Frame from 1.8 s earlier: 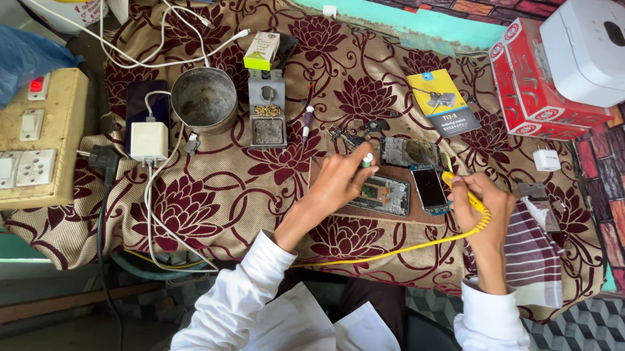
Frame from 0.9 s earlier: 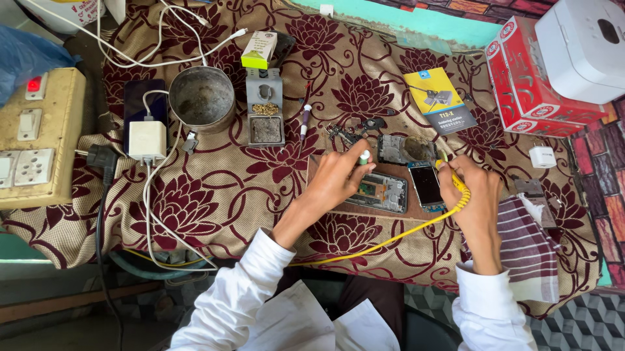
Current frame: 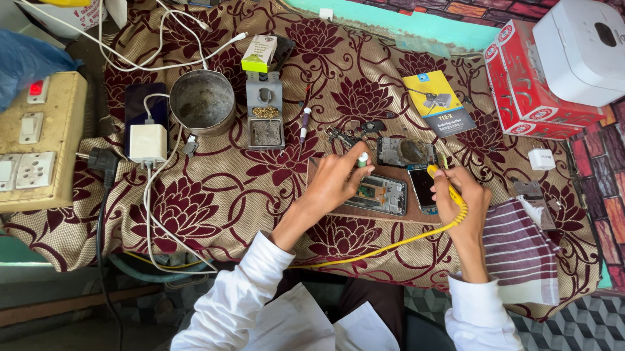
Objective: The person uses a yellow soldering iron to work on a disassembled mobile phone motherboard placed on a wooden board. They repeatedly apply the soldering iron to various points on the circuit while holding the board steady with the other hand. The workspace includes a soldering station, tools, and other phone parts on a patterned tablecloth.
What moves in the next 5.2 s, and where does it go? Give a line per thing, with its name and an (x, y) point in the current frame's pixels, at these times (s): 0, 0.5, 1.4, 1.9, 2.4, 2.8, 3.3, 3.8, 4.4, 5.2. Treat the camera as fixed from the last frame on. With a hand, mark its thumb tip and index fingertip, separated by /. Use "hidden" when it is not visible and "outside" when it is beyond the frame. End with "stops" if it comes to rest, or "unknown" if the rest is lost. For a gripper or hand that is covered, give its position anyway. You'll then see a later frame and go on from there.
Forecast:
yellow soldering iron: (439, 177) (445, 210) (408, 244) (397, 252) (398, 247) (396, 247) (392, 248) (384, 240) (392, 231) (392, 229)
right hand: (440, 172)/(439, 175) (453, 210)/(448, 212) (417, 250)/(416, 247) (397, 262)/(401, 258) (402, 254)/(404, 260) (400, 251)/(403, 255) (392, 256)/(397, 259) (379, 247)/(385, 247) (394, 235)/(400, 244) (394, 233)/(401, 241)

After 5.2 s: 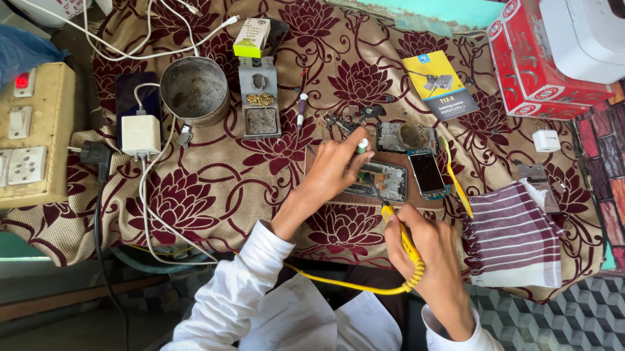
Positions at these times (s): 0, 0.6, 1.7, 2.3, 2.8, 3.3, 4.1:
yellow soldering iron: (391, 216) (390, 235) (399, 223) (424, 212) (415, 217) (421, 214) (419, 221)
right hand: (392, 221)/(400, 229) (389, 243)/(395, 246) (399, 233)/(406, 237) (433, 208)/(431, 222) (416, 222)/(417, 225) (430, 218)/(428, 215) (430, 222)/(427, 236)

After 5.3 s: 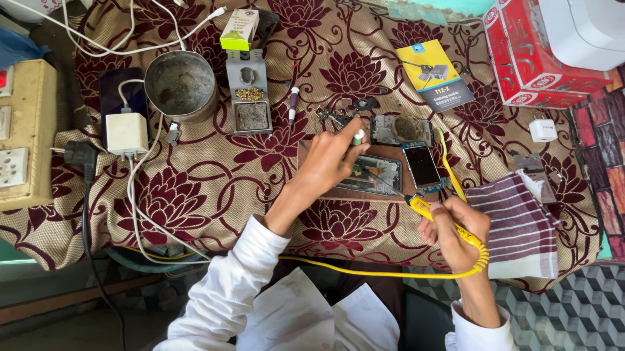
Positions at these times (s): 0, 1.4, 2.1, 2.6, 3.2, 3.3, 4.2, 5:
yellow soldering iron: (423, 209) (414, 210) (419, 213) (413, 210) (406, 210) (408, 209) (402, 212) (408, 208)
right hand: (436, 206)/(433, 221) (421, 214)/(419, 219) (430, 216)/(427, 227) (422, 211)/(419, 223) (411, 216)/(413, 223) (413, 213)/(414, 222) (404, 219)/(408, 223) (414, 210)/(412, 219)

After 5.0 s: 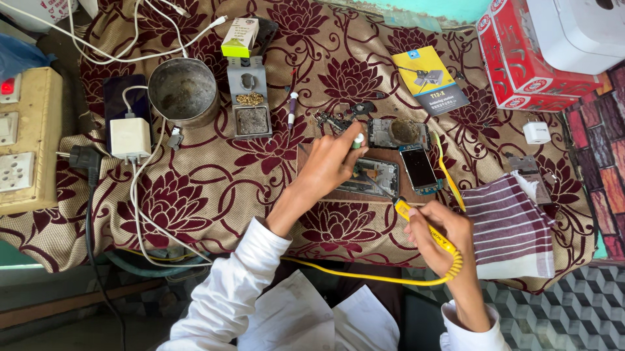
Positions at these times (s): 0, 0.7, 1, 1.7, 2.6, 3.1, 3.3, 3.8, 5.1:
yellow soldering iron: (407, 212) (419, 206) (412, 198) (426, 216) (416, 219) (420, 206) (424, 201) (423, 199) (422, 194)
right hand: (413, 214)/(411, 223) (430, 206)/(426, 214) (419, 196)/(419, 205) (435, 219)/(432, 224) (426, 220)/(426, 234) (426, 210)/(428, 216) (433, 200)/(434, 213) (431, 200)/(431, 210) (430, 197)/(430, 201)

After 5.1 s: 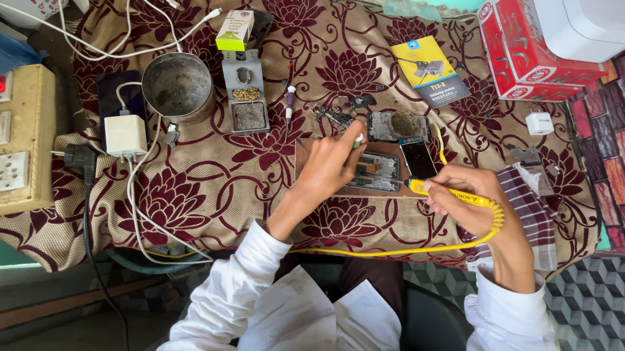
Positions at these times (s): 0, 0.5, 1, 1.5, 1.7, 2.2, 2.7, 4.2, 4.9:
right hand: (431, 191)/(432, 195) (435, 182)/(439, 196) (431, 182)/(433, 196) (427, 192)/(427, 197) (430, 188)/(432, 198) (437, 175)/(434, 191) (429, 187)/(429, 194) stops

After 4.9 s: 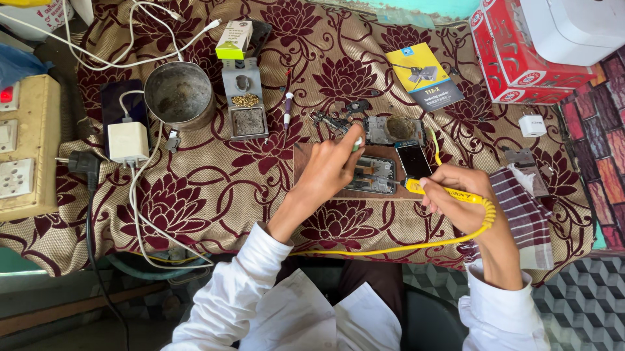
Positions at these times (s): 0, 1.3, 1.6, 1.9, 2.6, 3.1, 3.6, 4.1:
right hand: (425, 187)/(429, 196) (419, 189)/(421, 195) (423, 179)/(430, 193) (422, 177)/(429, 191) (418, 186)/(423, 194) (418, 173)/(425, 189) (419, 185)/(424, 193) (429, 195)/(431, 203)

